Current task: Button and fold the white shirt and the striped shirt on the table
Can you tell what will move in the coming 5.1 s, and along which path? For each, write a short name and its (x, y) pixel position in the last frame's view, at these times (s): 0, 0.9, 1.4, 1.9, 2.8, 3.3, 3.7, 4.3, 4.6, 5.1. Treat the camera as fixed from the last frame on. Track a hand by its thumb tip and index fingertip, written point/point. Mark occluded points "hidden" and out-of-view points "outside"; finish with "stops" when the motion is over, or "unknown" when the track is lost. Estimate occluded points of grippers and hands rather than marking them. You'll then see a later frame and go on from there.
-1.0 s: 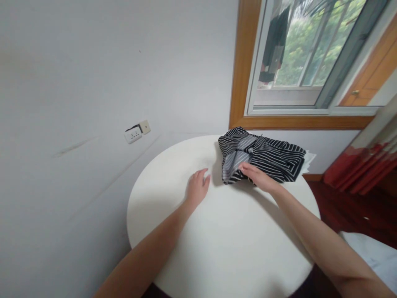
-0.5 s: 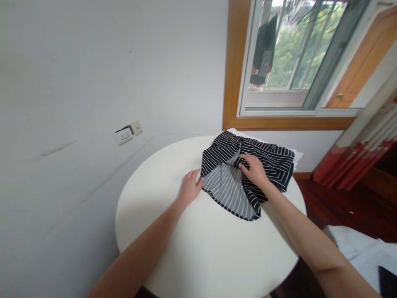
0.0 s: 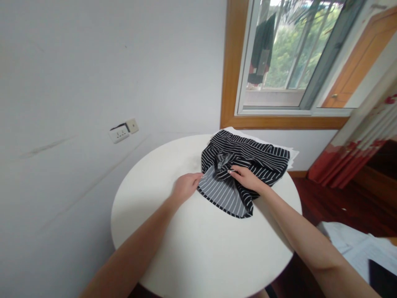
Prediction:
black shirt with white stripes: (242, 170) (229, 210) (220, 230) (213, 226) (214, 228) (213, 227) (215, 227) (216, 233) stops
right hand: (230, 171)/(231, 175) (243, 195)/(234, 189) (254, 209)/(236, 198) (245, 156)/(241, 154) (240, 168)/(236, 168) (239, 164)/(236, 153) (222, 189)/(215, 185) (231, 201)/(229, 204) (215, 181)/(210, 176) (212, 180)/(210, 178)

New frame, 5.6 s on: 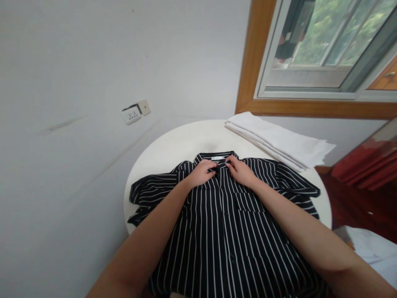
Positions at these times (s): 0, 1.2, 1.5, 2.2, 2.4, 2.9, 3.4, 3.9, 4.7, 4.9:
black shirt with white stripes: (226, 225) (227, 226) (227, 226) (228, 227) (227, 227) (228, 223) (227, 214) stops
left hand: (215, 172)/(219, 169) (225, 177)/(224, 180) (226, 178)/(224, 179) (226, 178)/(222, 181) (225, 178)/(222, 182) (219, 171)/(222, 170) (213, 156)/(216, 155) (217, 155)/(218, 157) (218, 168)/(219, 168) (218, 170)/(220, 170)
right hand: (227, 165)/(225, 163) (234, 157)/(233, 156) (233, 158)/(233, 157) (233, 158)/(232, 157) (234, 157)/(233, 155) (236, 149)/(236, 148) (220, 157)/(220, 147) (225, 170)/(226, 164) (230, 167)/(227, 168) (231, 167)/(227, 168)

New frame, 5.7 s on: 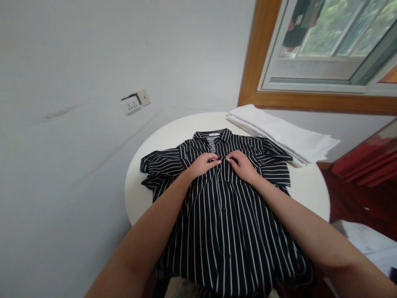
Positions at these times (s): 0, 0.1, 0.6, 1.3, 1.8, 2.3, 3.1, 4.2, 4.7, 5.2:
left hand: (221, 162)/(218, 164) (221, 163)/(218, 163) (220, 161)/(217, 165) (225, 169)/(225, 170) (221, 174)/(220, 172) (222, 173)/(217, 174) (215, 154)/(215, 156) (219, 160)/(221, 160) (219, 161)/(218, 160) (197, 148)/(196, 151)
right hand: (229, 160)/(227, 161) (229, 160)/(226, 161) (228, 160)/(226, 162) (238, 150)/(236, 152) (238, 151)/(237, 153) (236, 152)/(235, 154) (221, 178)/(223, 169) (230, 153)/(231, 159) (228, 154)/(231, 161) (243, 145)/(244, 153)

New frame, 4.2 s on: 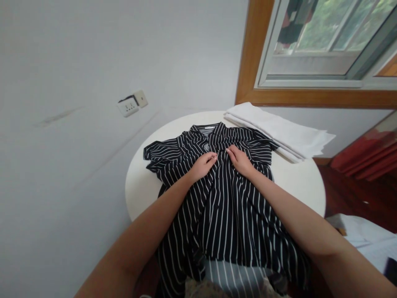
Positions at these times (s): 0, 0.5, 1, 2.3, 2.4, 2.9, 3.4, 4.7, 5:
left hand: (217, 158)/(219, 158) (217, 159)/(215, 158) (195, 147)/(193, 150) (216, 161)/(215, 157) (216, 162)/(215, 158) (211, 158)/(213, 157) (192, 150)/(192, 143) (214, 162)/(216, 160) (214, 162)/(216, 161)
right hand: (227, 150)/(228, 156) (225, 152)/(228, 159) (240, 143)/(241, 151) (240, 142)/(241, 150) (239, 142)/(240, 151) (242, 141)/(242, 150) (237, 145)/(238, 136) (221, 155)/(222, 161) (220, 157)/(222, 162)

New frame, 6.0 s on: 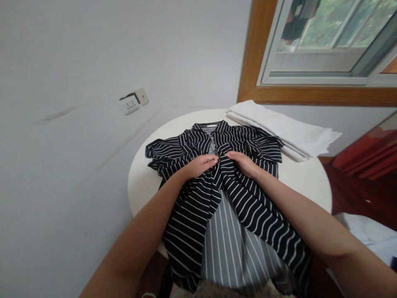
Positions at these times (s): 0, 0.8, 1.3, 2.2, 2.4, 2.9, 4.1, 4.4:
left hand: (217, 162)/(221, 163) (220, 163)/(220, 163) (217, 162)/(221, 161) (217, 158)/(222, 158) (219, 161)/(222, 161) (222, 164)/(221, 162) (219, 155)/(218, 162) (205, 145)/(208, 155)
right hand: (227, 157)/(226, 159) (223, 161)/(224, 165) (226, 158)/(225, 161) (227, 157)/(226, 159) (227, 158)/(226, 161) (226, 160)/(225, 163) (227, 161)/(223, 161) (228, 164)/(221, 166)

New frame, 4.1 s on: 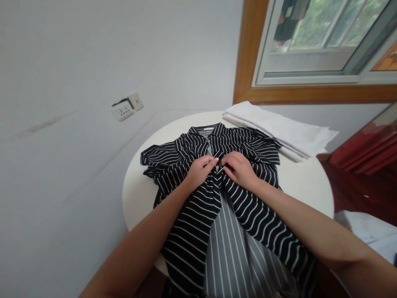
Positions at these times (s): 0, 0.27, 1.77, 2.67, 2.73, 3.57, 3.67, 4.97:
black shirt with white stripes: (223, 199) (222, 197) (227, 221) (203, 180) (192, 165) (181, 143) (180, 145) (169, 138)
left hand: (217, 160)/(217, 167) (202, 150)/(206, 160) (225, 168)/(233, 162) (167, 133)/(173, 122) (150, 118)/(155, 107) (153, 154)/(157, 151) (150, 157)/(153, 152) (199, 150)/(198, 142)
right hand: (225, 166)/(221, 166) (227, 170)/(220, 172) (238, 174)/(227, 158) (247, 145)/(246, 141) (247, 145)/(246, 141) (241, 148)/(239, 146) (241, 148)/(239, 146) (277, 139)/(275, 130)

